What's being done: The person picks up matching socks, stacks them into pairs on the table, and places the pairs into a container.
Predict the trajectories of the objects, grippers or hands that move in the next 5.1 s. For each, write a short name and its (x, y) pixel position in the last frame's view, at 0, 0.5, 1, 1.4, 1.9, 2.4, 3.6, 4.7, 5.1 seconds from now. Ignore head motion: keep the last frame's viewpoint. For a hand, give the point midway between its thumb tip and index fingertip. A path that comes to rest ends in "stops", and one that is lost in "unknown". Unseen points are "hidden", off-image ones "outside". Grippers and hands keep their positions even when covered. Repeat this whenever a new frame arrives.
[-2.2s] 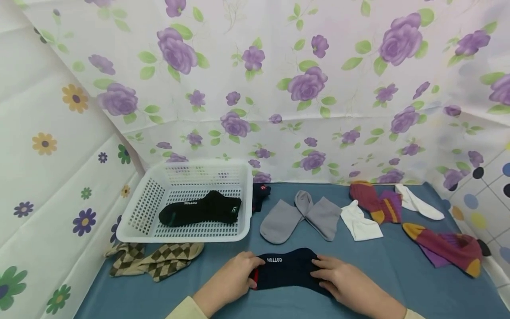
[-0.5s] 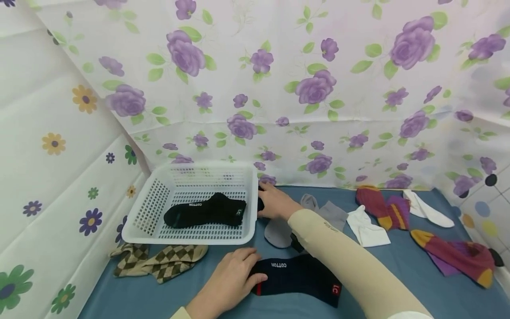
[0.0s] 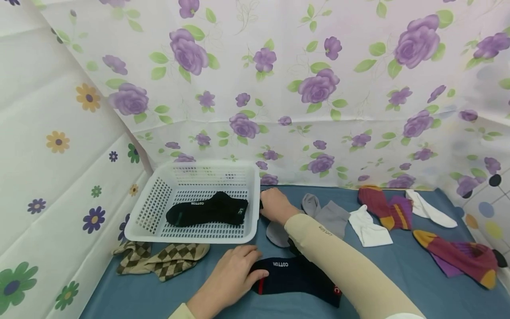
navy sock with red stripe: (261, 204) (270, 192) (299, 216) (297, 252) (298, 240) (308, 235) (301, 243) (304, 226) (309, 254)
left hand: (263, 260) (266, 258) (279, 245) (292, 248) (288, 248) (287, 248) (292, 221) (261, 218) (270, 245)
right hand: (257, 206) (268, 191) (295, 214) (288, 249) (300, 234) (315, 222) (305, 255) (332, 222) (331, 241)

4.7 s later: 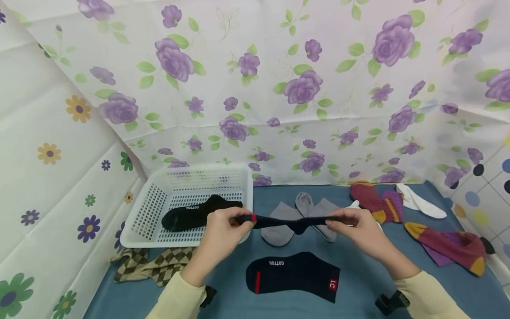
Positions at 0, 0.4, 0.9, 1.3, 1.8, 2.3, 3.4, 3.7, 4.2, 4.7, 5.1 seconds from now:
navy sock with red stripe: (293, 223) (299, 251) (297, 267) (298, 253) (295, 268) (295, 270) (293, 269) (294, 269) (295, 270) (295, 268) (295, 251)
left hand: (253, 218) (263, 244) (263, 266) (261, 253) (255, 257) (255, 267) (264, 272) (261, 263) (258, 265) (262, 269) (265, 251)
right hand: (322, 219) (323, 237) (318, 258) (322, 243) (318, 263) (317, 268) (309, 278) (314, 265) (318, 268) (321, 266) (322, 256)

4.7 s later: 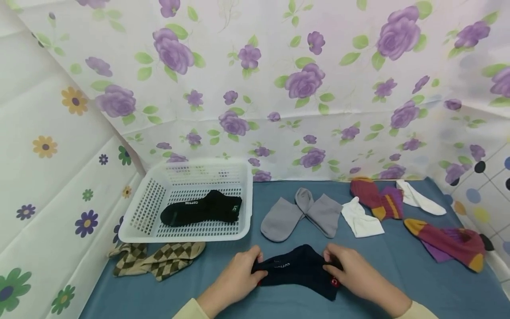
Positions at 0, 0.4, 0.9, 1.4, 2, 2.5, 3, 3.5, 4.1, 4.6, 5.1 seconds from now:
navy sock with red stripe: (295, 276) (295, 261) (281, 224) (238, 197) hidden hidden hidden hidden hidden hidden hidden
navy sock with red stripe: (295, 264) (295, 247) (281, 215) (240, 188) (203, 188) (197, 198) (196, 201) (195, 204) (200, 204) stops
left hand: (261, 265) (265, 248) (241, 214) (206, 192) (176, 192) (163, 202) (164, 204) (169, 200) (184, 204) (202, 177) (250, 204)
right hand: (320, 262) (322, 253) (305, 226) (270, 197) (233, 190) (223, 194) (223, 199) (224, 203) (223, 206) (252, 177) (295, 194)

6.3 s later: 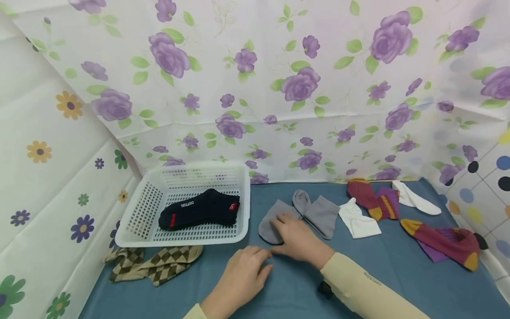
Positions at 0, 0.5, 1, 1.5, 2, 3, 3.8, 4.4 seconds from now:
grey sock: (275, 222) (275, 238) (279, 248) (277, 262) (278, 252) (279, 240) (297, 253) (298, 264)
left hand: (269, 260) (262, 258) (280, 242) (281, 238) (278, 232) (247, 224) (256, 252) (259, 266)
right hand: (268, 233) (274, 237) (279, 237) (278, 243) (282, 250) (312, 232) (325, 245) (325, 272)

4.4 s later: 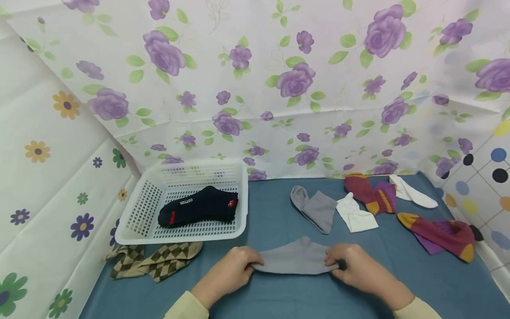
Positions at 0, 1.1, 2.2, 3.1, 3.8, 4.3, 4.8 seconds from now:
grey sock: (316, 208) (316, 208) (313, 208) (307, 205) (294, 228) (293, 236) (296, 242)
left hand: (257, 261) (263, 268) (262, 252) (267, 243) (283, 237) (258, 244) (256, 241)
right hand: (322, 266) (317, 269) (309, 198) (304, 197) (297, 205) (322, 219) (327, 226)

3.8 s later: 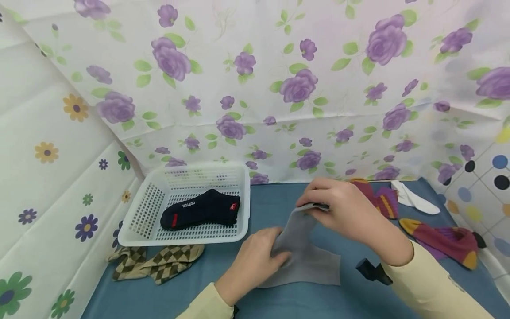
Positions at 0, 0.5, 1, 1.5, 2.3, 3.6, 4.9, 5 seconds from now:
grey sock: (296, 230) (295, 239) (298, 245) (297, 264) (299, 267) (295, 265) stops
left hand: (284, 240) (259, 247) (258, 244) (268, 276) (258, 264) (253, 267) (260, 270) (261, 270)
right hand: (299, 208) (324, 223) (329, 230) (326, 263) (327, 262) (324, 261) (308, 265) (309, 262)

